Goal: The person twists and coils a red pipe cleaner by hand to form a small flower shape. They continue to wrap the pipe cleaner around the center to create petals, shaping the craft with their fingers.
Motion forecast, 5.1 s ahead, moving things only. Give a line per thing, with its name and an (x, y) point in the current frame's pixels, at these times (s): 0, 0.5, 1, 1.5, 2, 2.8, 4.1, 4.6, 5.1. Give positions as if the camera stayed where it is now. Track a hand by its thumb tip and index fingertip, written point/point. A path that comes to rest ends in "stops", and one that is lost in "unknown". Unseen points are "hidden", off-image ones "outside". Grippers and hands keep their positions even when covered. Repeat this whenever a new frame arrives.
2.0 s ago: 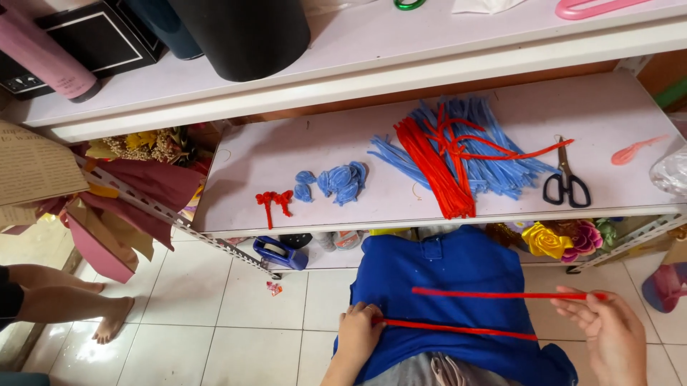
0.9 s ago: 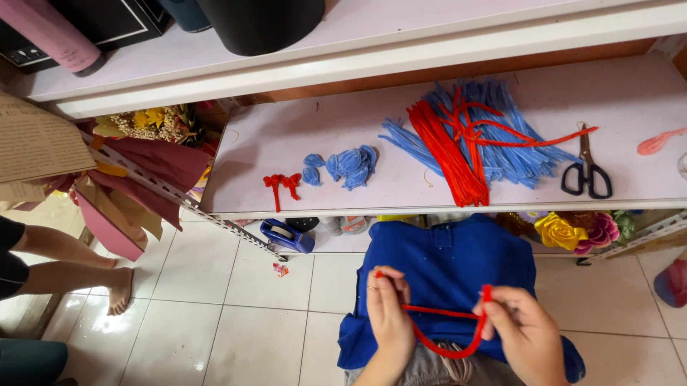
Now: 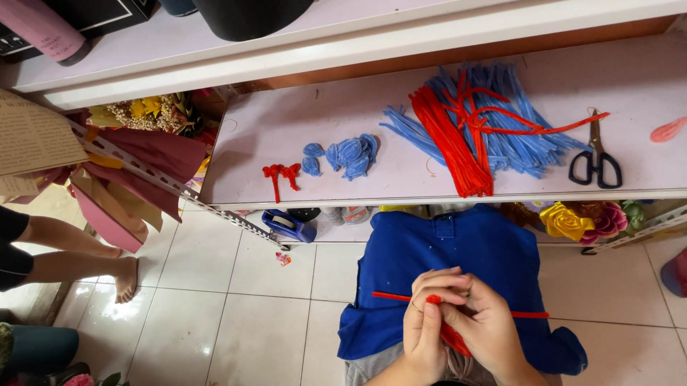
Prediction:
red pipe cleaner: (452, 336) (452, 340) (400, 299) (402, 300) (408, 313) (414, 228) (423, 156) stops
red pipe cleaner: (462, 307) (462, 307) (462, 307) (462, 307) (462, 307) (462, 307) (430, 287) (460, 315) (436, 317)
left hand: (428, 305)/(463, 303) (427, 301)/(451, 321) (358, 266)/(382, 269) (374, 269)/(394, 269) (376, 274)/(396, 281) (356, 266)/(335, 235) (358, 267)/(355, 260) (366, 261)/(383, 274) (413, 286)/(429, 267)
right hand: (439, 303)/(439, 291) (443, 306)/(456, 308) (444, 322)/(418, 305) (439, 327)/(423, 323) (432, 332)/(424, 335) (441, 264)/(440, 259) (504, 323)/(490, 306) (557, 302)/(546, 296) (443, 305)/(438, 295)

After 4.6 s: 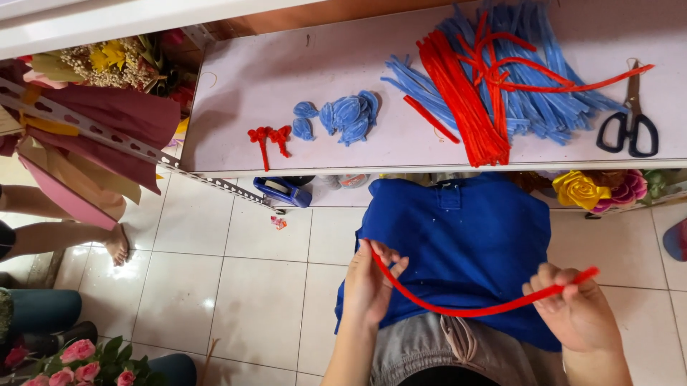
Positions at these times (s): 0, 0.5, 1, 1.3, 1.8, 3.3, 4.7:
red pipe cleaner: (467, 313) (442, 322) (440, 321) (441, 321) (429, 305) (404, 314) (410, 285)
left hand: (363, 240)/(380, 254) (414, 275)/(432, 252) (421, 281)/(450, 261) (426, 285)/(453, 271) (389, 267)/(416, 281) (356, 262)/(376, 284) (364, 248)/(383, 270)
right hand: (570, 289)/(559, 282) (445, 289)/(440, 279) (438, 298)/(435, 289) (437, 296)/(435, 293) (458, 289)/(444, 288) (436, 342)/(424, 344) (432, 304)/(436, 309)

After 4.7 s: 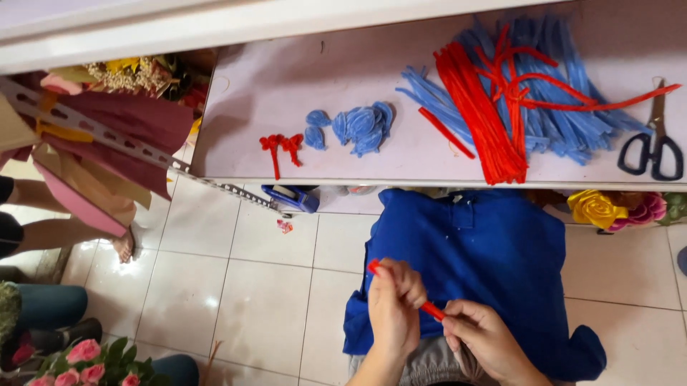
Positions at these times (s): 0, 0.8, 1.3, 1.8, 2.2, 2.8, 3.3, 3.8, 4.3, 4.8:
red pipe cleaner: (447, 133) (447, 133) (447, 133) (432, 149) (464, 180) (466, 177) (429, 129) (426, 143) stops
red pipe cleaner: (423, 305) (502, 271) (539, 292) (538, 265) (556, 223) (550, 240) (559, 245) (506, 230) (505, 226) (491, 245)
left hand: (378, 265)/(396, 288) (421, 187)/(439, 196) (428, 122)/(426, 125) (432, 130)/(422, 133) (461, 176)/(451, 174) (464, 180)/(453, 178) (452, 123)/(401, 108) (526, 228)/(516, 217) (494, 227)/(497, 226) (488, 247)/(493, 254)
right hand: (443, 321)/(447, 326) (536, 270)/(536, 272) (551, 273)/(546, 269) (572, 261)/(574, 252) (572, 237)/(576, 225) (564, 255)/(565, 246) (587, 242)/(583, 230) (516, 241)/(520, 235) (525, 229)/(518, 223) (521, 225)/(503, 231)

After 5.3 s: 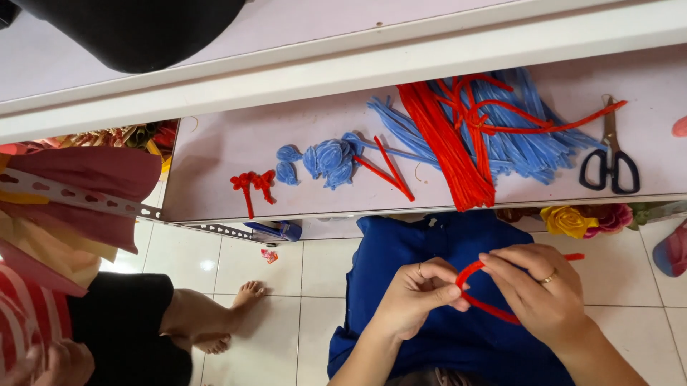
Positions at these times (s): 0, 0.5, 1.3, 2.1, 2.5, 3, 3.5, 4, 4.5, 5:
red pipe cleaner: (465, 279) (465, 271) (468, 262) (469, 259) (457, 265) (477, 295) (479, 296) (464, 272) (475, 297) (473, 303)
left hand: (459, 290)/(463, 285) (463, 285)/(462, 276) (468, 271)/(460, 269) (473, 271)/(470, 264) (455, 267)/(451, 271) (479, 300)/(477, 306) (483, 300)/(478, 311) (458, 287)/(467, 273) (460, 295)/(473, 299) (473, 312)/(470, 311)
right hand: (484, 266)/(483, 254) (484, 271)/(482, 262) (478, 282)/(474, 264) (477, 273)/(475, 264) (507, 289)/(498, 271) (478, 295)/(480, 303) (479, 289)/(479, 309) (474, 282)/(473, 284) (479, 299)/(476, 296) (470, 302)/(478, 309)

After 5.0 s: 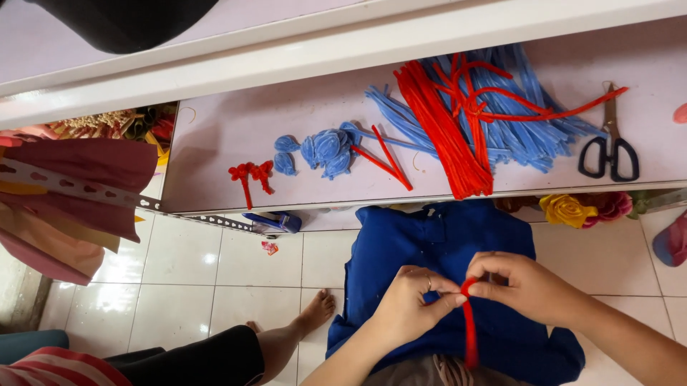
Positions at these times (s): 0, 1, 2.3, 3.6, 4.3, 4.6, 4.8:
red pipe cleaner: (468, 289) (457, 289) (458, 303) (454, 282) (458, 287) (454, 302) (462, 301)
left hand: (468, 297)/(465, 296) (449, 293)/(444, 295) (460, 313)/(455, 310) (456, 284)/(455, 281) (440, 298)/(429, 294) (451, 299)/(456, 299) (459, 305)/(461, 300)
right hand: (466, 288)/(474, 296) (464, 302)/(466, 298) (458, 307)/(461, 305) (457, 265)/(446, 261) (482, 257)/(474, 268) (467, 283)/(461, 281) (478, 285)/(464, 273)

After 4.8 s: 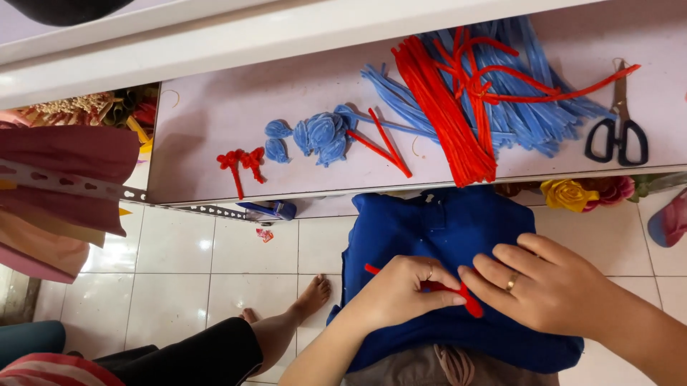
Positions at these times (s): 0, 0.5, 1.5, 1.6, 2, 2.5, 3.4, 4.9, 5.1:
red pipe cleaner: (466, 298) (467, 301) (462, 268) (464, 268) (460, 270) (455, 297) (460, 281) (450, 384) (461, 369)
left hand: (463, 302)/(465, 296) (468, 312)/(474, 307) (460, 275)/(468, 269) (461, 281)/(472, 269) (459, 279)/(469, 281) (459, 294)/(457, 299) (452, 276)/(442, 285) outside outside/(477, 370)
right hand: (483, 283)/(468, 270) (495, 278)/(477, 264) (472, 280)/(472, 273) (474, 278)/(474, 271) (468, 283)/(469, 276) (497, 283)/(476, 272) (461, 291)/(467, 286) outside (485, 369)/(487, 370)

